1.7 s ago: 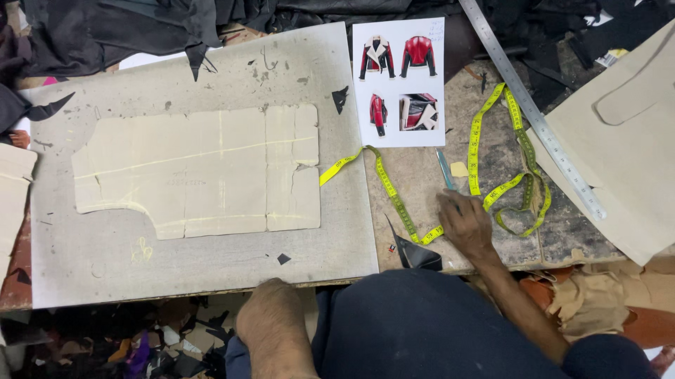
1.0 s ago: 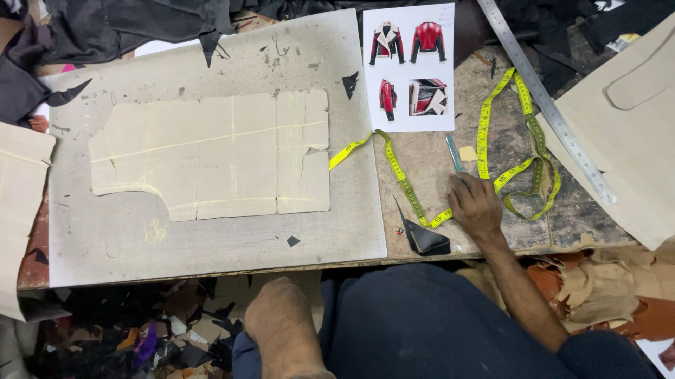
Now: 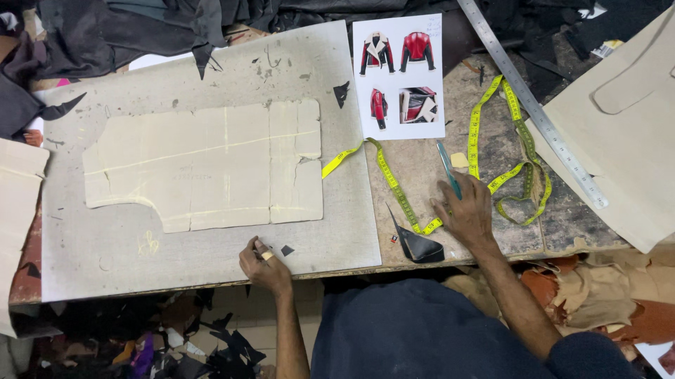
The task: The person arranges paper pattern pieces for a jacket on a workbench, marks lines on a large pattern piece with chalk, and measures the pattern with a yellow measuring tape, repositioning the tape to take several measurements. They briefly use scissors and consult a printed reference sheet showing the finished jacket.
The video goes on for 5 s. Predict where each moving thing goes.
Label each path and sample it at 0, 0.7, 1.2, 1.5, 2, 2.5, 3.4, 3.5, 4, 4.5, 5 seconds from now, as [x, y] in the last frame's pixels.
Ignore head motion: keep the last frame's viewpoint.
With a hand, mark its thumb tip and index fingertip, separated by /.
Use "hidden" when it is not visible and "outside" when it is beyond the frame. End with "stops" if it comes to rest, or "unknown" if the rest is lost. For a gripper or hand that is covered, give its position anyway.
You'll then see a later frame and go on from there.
cream jacket body pattern with chalk lines: [207, 166] [207, 166] [200, 162] [198, 166] [198, 163] [200, 159] [198, 159] [199, 159] [200, 160] [195, 165] [189, 163]
left hand: [257, 243]/[255, 239] [256, 219]/[267, 217] [257, 199]/[255, 198] [256, 214]/[229, 223] [254, 217]/[225, 228] [254, 218]/[223, 229] [254, 217]/[224, 229] [254, 217]/[224, 229] [255, 215]/[225, 228] [258, 210]/[231, 219] [213, 198]/[214, 196]
right hand: [434, 205]/[442, 185] [394, 247]/[385, 230] [387, 240]/[380, 229] [386, 240]/[379, 229] [421, 176]/[417, 158] [371, 234]/[360, 228] [397, 180]/[394, 161] [400, 175]/[398, 151] [370, 241]/[354, 235] [364, 251]/[350, 238] [320, 248]/[311, 232]

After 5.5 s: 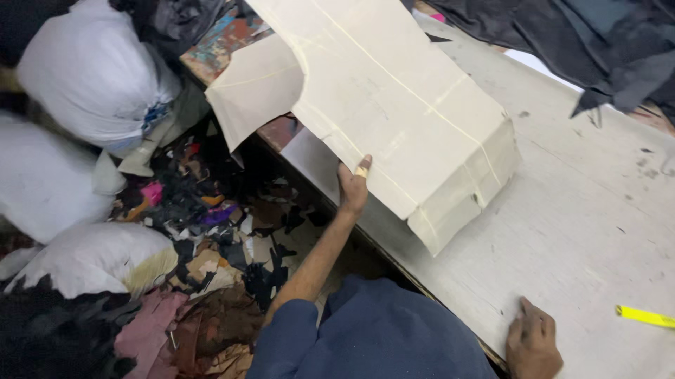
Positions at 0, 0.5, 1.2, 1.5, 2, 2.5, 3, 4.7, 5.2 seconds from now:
cream jacket body pattern with chalk lines: [385, 89] [279, 63] [273, 65] [252, 40] [269, 55] [432, 77] stops
cream jacket panel pattern: [251, 89] [251, 89] [251, 89] [332, 70] [340, 77] [353, 73] stops
left hand: [368, 157]/[366, 155] [316, 80]/[322, 81] [225, 116]/[223, 124] [215, 78]/[179, 75] [245, 97]/[227, 90] [444, 221]/[441, 178] outside outside unknown
right hand: [520, 320]/[521, 312] [526, 310]/[528, 303] [530, 317]/[530, 312] [527, 323]/[529, 316] [522, 323]/[524, 311] [510, 323]/[514, 310] outside/[569, 374] outside outside

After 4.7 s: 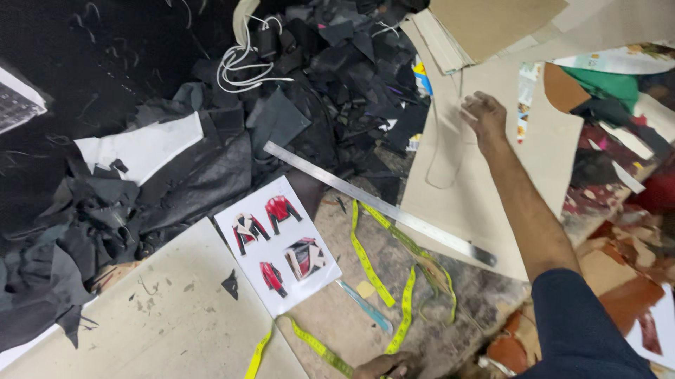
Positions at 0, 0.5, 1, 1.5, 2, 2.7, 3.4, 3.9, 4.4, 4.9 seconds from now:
long cream sleeve pattern: [441, 44] [439, 15] [338, 159] [282, 321] outside outside outside stops
yellow measuring tape: [406, 311] [406, 311] [406, 311] [406, 311] [406, 311] [409, 311] [311, 338] [308, 350] outside outside
right hand: [473, 100]/[473, 90] outside [327, 252]/[319, 242] outside [300, 352]/[302, 337] [352, 228]/[354, 220] outside outside outside outside

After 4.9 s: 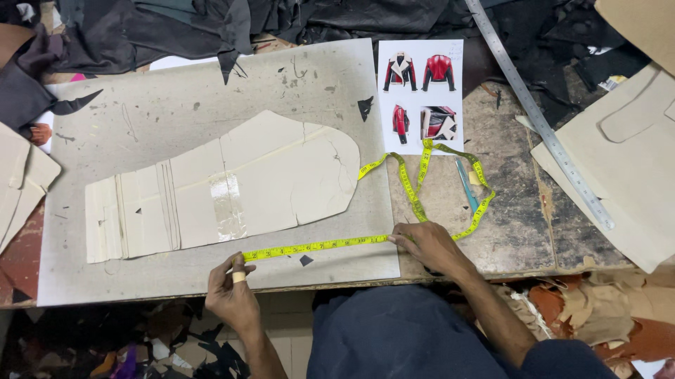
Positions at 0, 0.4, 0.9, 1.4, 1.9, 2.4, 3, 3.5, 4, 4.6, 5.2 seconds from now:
yellow measuring tape: [374, 239] [317, 236] [279, 224] [259, 204] [263, 227] [257, 225] [238, 183] [238, 183] [234, 184] [239, 183] [241, 182]
left hand: [238, 257]/[237, 254] [177, 253]/[176, 248] [147, 244]/[145, 241] [131, 228]/[129, 227] [148, 252]/[142, 254] [133, 249]/[130, 249] [112, 214]/[107, 217] [114, 218]/[108, 219] [113, 219]/[109, 221] [115, 214]/[104, 213] [141, 220]/[125, 207]
right hand: [391, 240]/[396, 237] [349, 236]/[356, 233] [325, 220]/[337, 218] [341, 195]/[355, 191] [352, 212]/[366, 206] [371, 202]/[383, 193] [364, 153]/[376, 150] [367, 154]/[380, 152] [363, 153]/[373, 154] [377, 152]/[388, 152] [375, 144]/[385, 154]

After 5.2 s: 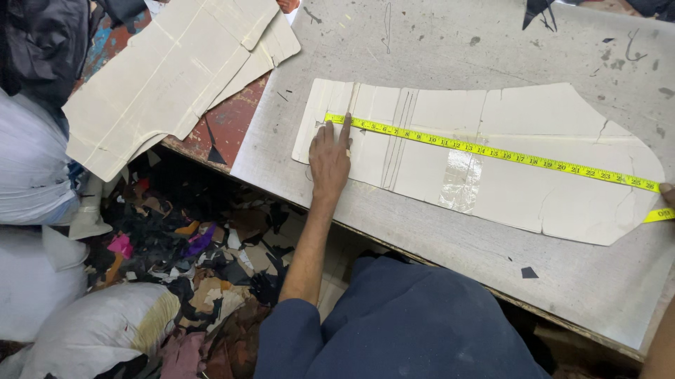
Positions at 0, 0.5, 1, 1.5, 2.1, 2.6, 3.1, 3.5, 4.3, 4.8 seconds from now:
yellow measuring tape: [496, 154] [500, 156] [487, 154] [494, 154] [501, 158] [507, 158] [509, 158] [512, 158] [491, 155] [486, 155]
pale yellow tailor's chalk: outside outside outside outside hidden hidden hidden [460, 188] [428, 136] [426, 133]
left hand: [349, 139]/[341, 119] [359, 144]/[343, 123] [367, 162]/[348, 125] [365, 160]/[345, 122] [370, 154]/[348, 118] [372, 152]/[348, 117] [373, 151]/[349, 117] [371, 152]/[348, 118] [375, 158]/[351, 125] [378, 159]/[356, 127]
right hand: [647, 179]/[644, 194] [649, 170]/[640, 189] [659, 187]/[671, 190] [657, 184]/[669, 189] outside unknown

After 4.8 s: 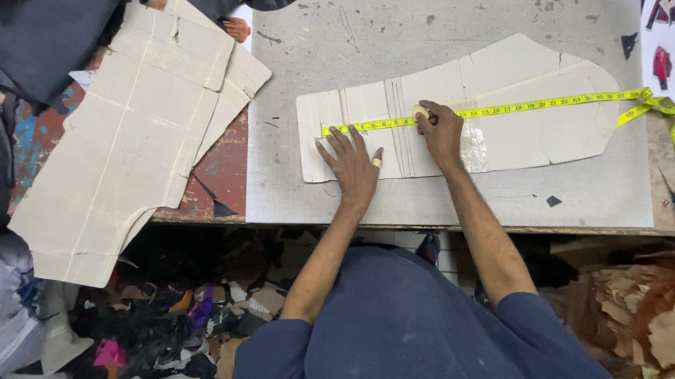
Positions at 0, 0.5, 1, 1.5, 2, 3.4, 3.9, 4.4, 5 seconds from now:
yellow measuring tape: [485, 112] [486, 111] [480, 112] [481, 98] [481, 98] [533, 88] [656, 99] [654, 94] [654, 94]
pale yellow tailor's chalk: [420, 112] [419, 113] [417, 146] [411, 117] [416, 156] hidden hidden [399, 107] [503, 81]
left hand: [381, 151]/[349, 129] [392, 153]/[398, 124] [410, 172]/[397, 126] [409, 175]/[398, 126] [409, 175]/[398, 126] [460, 166]/[472, 152] [436, 162]/[408, 139] [442, 157]/[399, 133] [442, 161]/[399, 137]
right hand: [418, 115]/[422, 101] [417, 114]/[421, 102] [415, 149]/[419, 136] [409, 121]/[414, 107] [414, 160]/[416, 147] [504, 166]/[503, 145] [570, 84]/[564, 73] [400, 112]/[390, 104] [507, 89]/[495, 80]

